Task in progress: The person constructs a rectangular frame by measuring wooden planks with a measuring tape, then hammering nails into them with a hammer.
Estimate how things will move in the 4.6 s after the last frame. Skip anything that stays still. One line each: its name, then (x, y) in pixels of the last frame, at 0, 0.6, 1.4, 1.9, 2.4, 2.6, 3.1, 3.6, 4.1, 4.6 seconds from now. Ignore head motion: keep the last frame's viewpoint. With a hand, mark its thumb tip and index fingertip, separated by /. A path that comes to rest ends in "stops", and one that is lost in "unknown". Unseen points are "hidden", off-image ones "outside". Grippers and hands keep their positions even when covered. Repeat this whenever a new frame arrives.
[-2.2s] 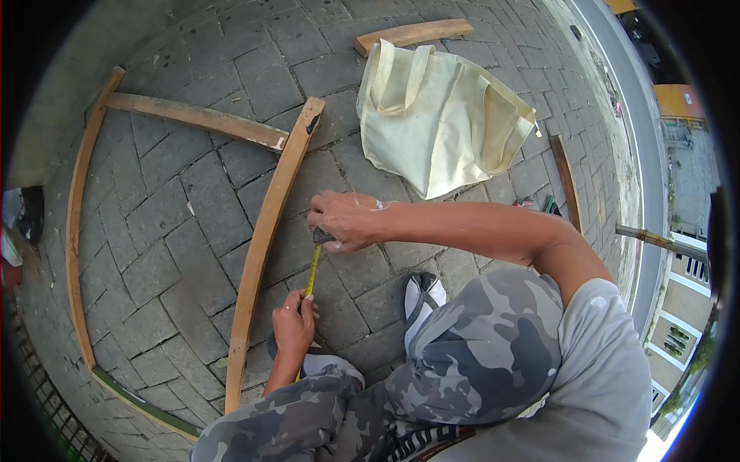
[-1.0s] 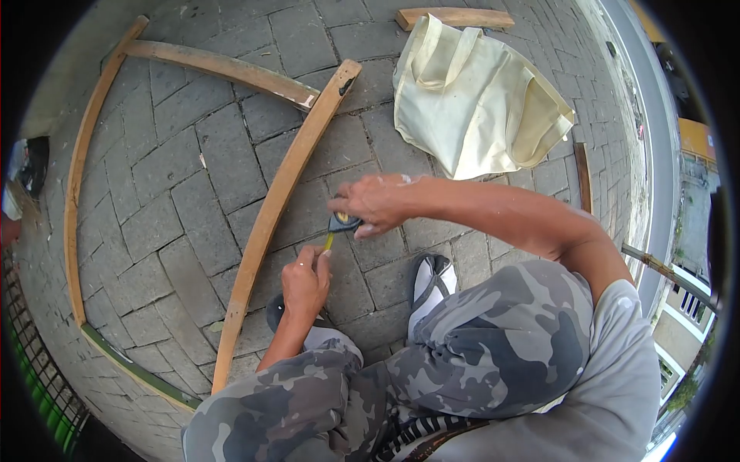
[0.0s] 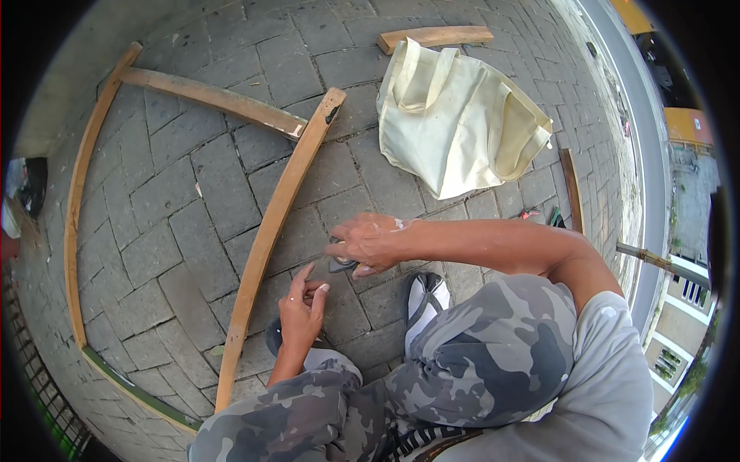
black and yellow tape measure: (341, 259) (357, 253) (361, 248) stops
cream tote bag: (460, 119) (460, 119) (460, 119) (460, 119) (460, 119) (460, 119) (451, 123) (466, 164) (474, 183) (435, 188)
left hand: (322, 286)/(312, 266) (296, 279)/(291, 262) (253, 286)/(253, 274) (239, 279)/(239, 277) (216, 423)/(219, 423) (243, 431)/(248, 431) (212, 264)/(212, 238) (475, 211)/(495, 192) (427, 226)/(430, 226) (418, 242)/(425, 220)
right hand: (361, 277)/(338, 250) (370, 271)/(351, 243) (444, 234)/(448, 228) (500, 207)/(505, 205) (427, 170)/(427, 167) (426, 117)/(424, 110) (496, 110)/(509, 100) (517, 230)/(504, 225) (555, 188)/(554, 188) (464, 188)/(458, 181)

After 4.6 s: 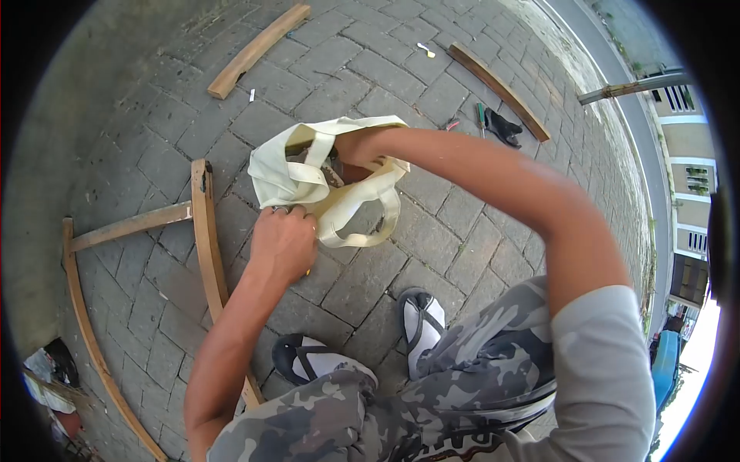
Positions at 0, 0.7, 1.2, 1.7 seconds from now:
cream tote bag: (324, 176) (309, 184) (325, 192) (323, 201)
left hand: (309, 239)/(304, 217) (289, 206)/(273, 165) (284, 198)/(278, 136) (299, 226)/(284, 183)
right hand: (341, 159)/(336, 155) (321, 174)/(321, 159) (315, 182)/(300, 167) (322, 177)/(315, 172)

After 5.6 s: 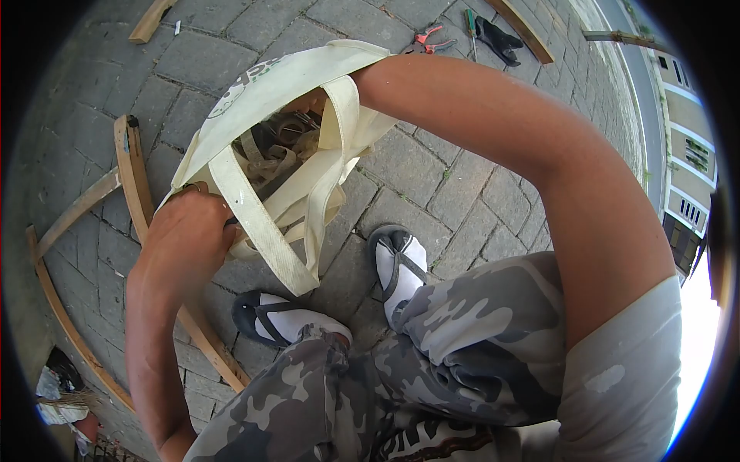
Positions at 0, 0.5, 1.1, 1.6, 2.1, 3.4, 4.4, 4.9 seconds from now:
cream tote bag: (283, 156) (276, 158) (283, 158) (265, 114) (274, 108) (297, 80) (288, 62) (288, 62)
small metal nail: hidden hidden hidden outside (435, 87) (107, 311) hidden hidden
dark metal bar tool: (264, 194) (263, 195) (247, 181) (225, 80) hidden hidden hidden hidden
left hand: (225, 229)/(229, 218) (231, 227)/(230, 211) (221, 206)/(223, 188) (172, 91)/(180, 77) (88, 188)/(98, 168) (110, 316)/(108, 316) (87, 276)/(88, 277) (88, 270)/(87, 272)

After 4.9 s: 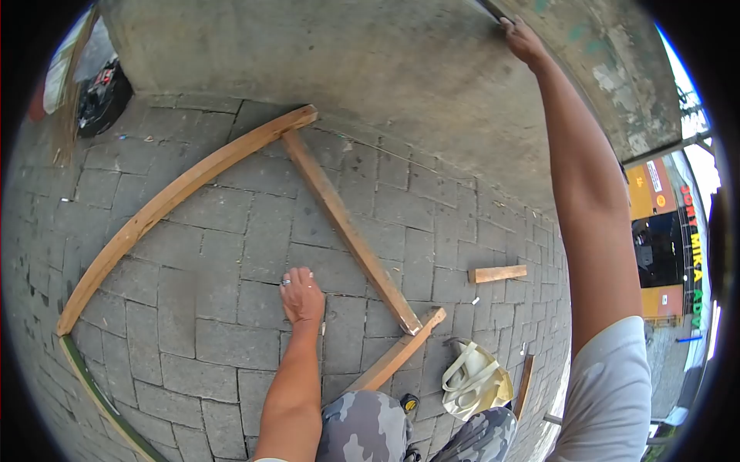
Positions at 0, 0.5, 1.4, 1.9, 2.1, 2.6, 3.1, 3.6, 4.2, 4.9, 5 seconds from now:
claw hammer with red band: hidden hidden (470, 387) (446, 375) (449, 374) (445, 372) (452, 372) (447, 367) (455, 375) (448, 378) (448, 376)
left hand: (310, 276)/(307, 273) (312, 274)/(309, 272) (427, 364)/(425, 363) (427, 361)/(428, 360) stops
right hand: (500, 16)/(514, 15) (583, 101)/(555, 94) (464, 393)/(467, 385) (441, 382)/(448, 375) (445, 380)/(451, 373) (441, 378)/(446, 372) (448, 378)/(454, 372) (444, 375)/(449, 369) (452, 379)/(454, 375) (443, 384)/(447, 381) (444, 382)/(448, 378)

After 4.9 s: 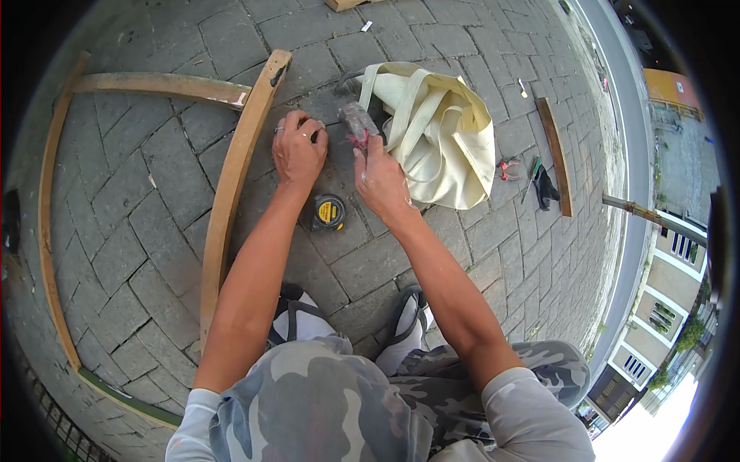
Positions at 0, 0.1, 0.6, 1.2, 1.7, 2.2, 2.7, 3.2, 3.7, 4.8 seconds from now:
claw hammer with red band: (361, 139) (363, 136) (380, 141) (361, 153) (311, 210) stops
rectangular wooden frame: (222, 214) (222, 214) (222, 214) (222, 214) (222, 214) (214, 226) (213, 235) stops
small metal nail: (325, 127) (327, 125) (327, 126) (308, 148) (303, 155) (330, 149) (247, 100) (244, 105) stops
left hand: (321, 131)/(319, 126) (321, 130)/(319, 124) (321, 132)/(318, 120) (301, 147)/(298, 145) (298, 158)/(295, 155) (261, 127)/(227, 110) (249, 123)/(236, 111) stops
right hand: (357, 153)/(368, 147) (358, 150)/(369, 142) (369, 152)/(381, 143) (363, 171)/(374, 147) (324, 159)/(311, 145) (326, 144)/(328, 138) (258, 99)/(255, 96) (254, 108)/(252, 102) (255, 116)/(256, 108) (257, 108)/(253, 103)

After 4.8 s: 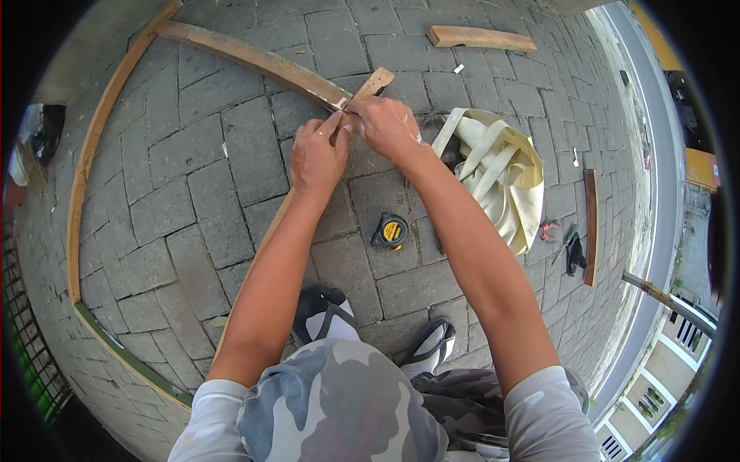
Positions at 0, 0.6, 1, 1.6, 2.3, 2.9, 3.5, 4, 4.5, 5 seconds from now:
rectangular wooden frame: (275, 222) (278, 220) (276, 223) (274, 224) (283, 223) (272, 238) (260, 260) (150, 258) hidden hidden
small metal nail: (342, 110) (369, 117) (343, 109) hidden hidden hidden hidden hidden hidden hidden
left hand: (346, 128)/(338, 113) (346, 129)/(337, 113) (346, 128)/(338, 113) (342, 146)/(323, 123) (259, 301)/(231, 279) (251, 311)/(219, 297) (243, 331)/(224, 323) (153, 423)/(123, 407) unknown
right hand: (358, 117)/(353, 111) (377, 122)/(375, 118) (357, 116)/(354, 109) (413, 134)/(400, 119) (334, 102)/(346, 86) (363, 128)/(317, 88) (366, 122)/(326, 107) outside unknown

